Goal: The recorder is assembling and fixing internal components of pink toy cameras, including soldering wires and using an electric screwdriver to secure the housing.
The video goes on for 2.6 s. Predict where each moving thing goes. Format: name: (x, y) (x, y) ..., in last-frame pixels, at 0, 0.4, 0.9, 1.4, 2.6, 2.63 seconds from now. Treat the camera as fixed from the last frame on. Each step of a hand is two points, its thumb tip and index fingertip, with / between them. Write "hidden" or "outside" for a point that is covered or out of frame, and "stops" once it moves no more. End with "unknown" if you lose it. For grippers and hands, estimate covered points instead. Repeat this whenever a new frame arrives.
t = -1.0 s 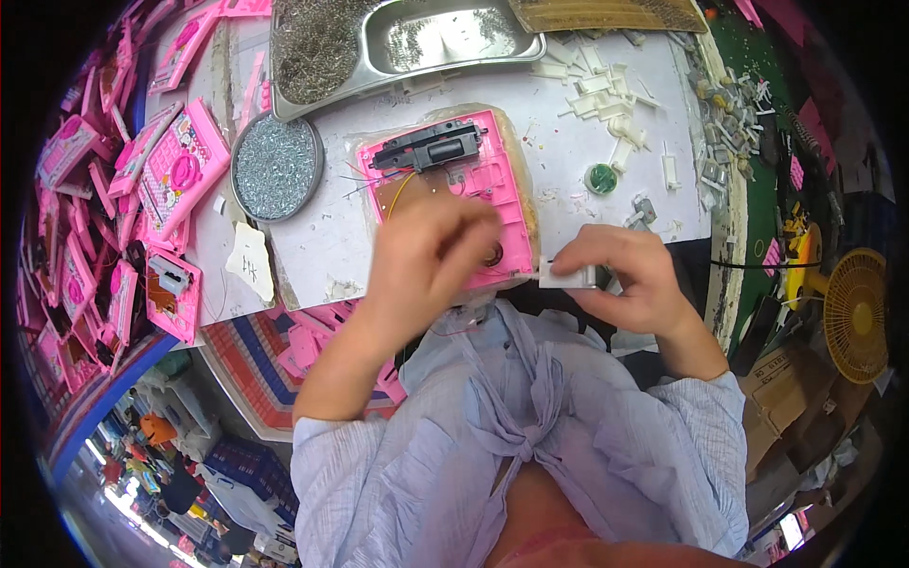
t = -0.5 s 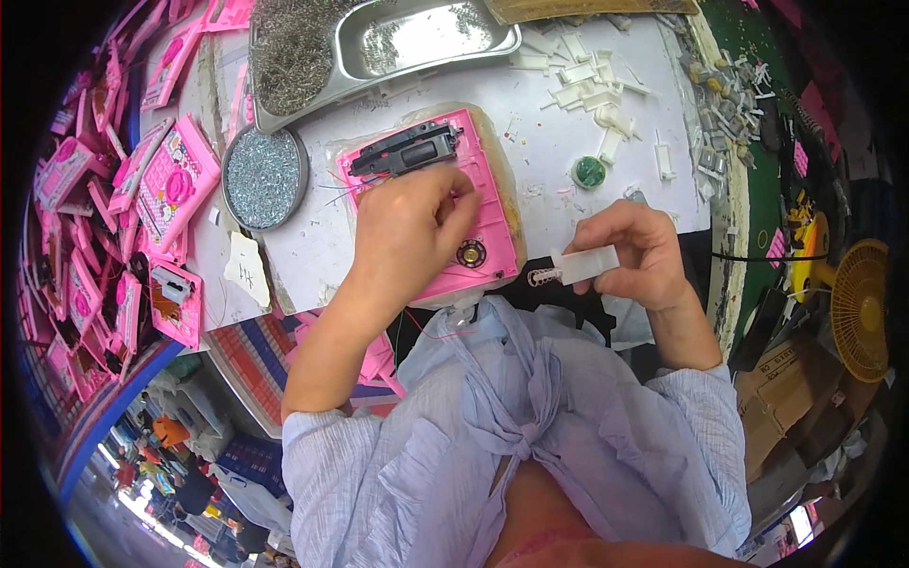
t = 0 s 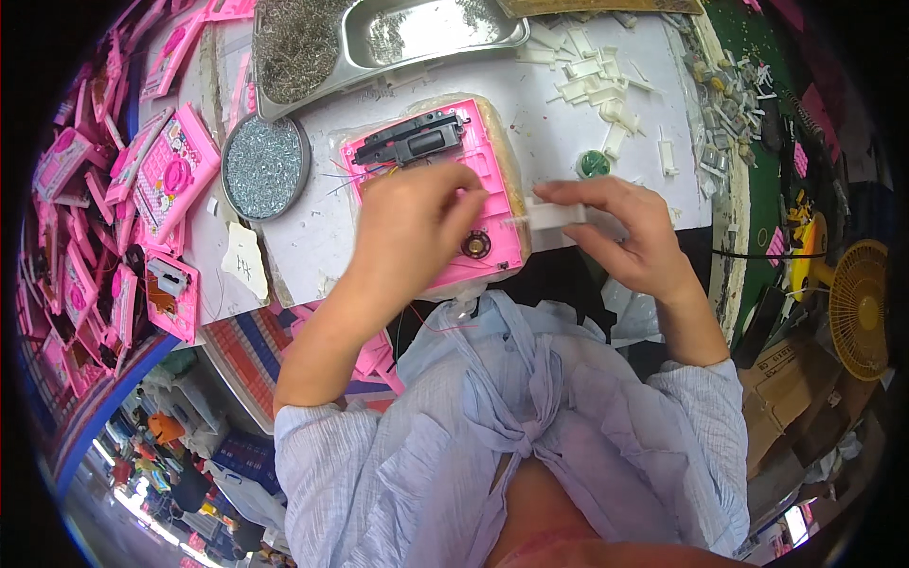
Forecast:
white plastic plunger with spring: (552, 216) (481, 209) (480, 209) (477, 210) (465, 207) (465, 207)
left hand: (474, 195)/(464, 186) (446, 209)/(438, 197) (447, 207)/(439, 203) (444, 203)/(436, 201) (417, 202)/(413, 202) (416, 202)/(413, 202)
right hand: (566, 235)/(555, 201) (520, 221)/(502, 197) (506, 218)/(492, 200) (506, 216)/(487, 199) (699, 111)/(727, 90) (716, 97)/(747, 83)

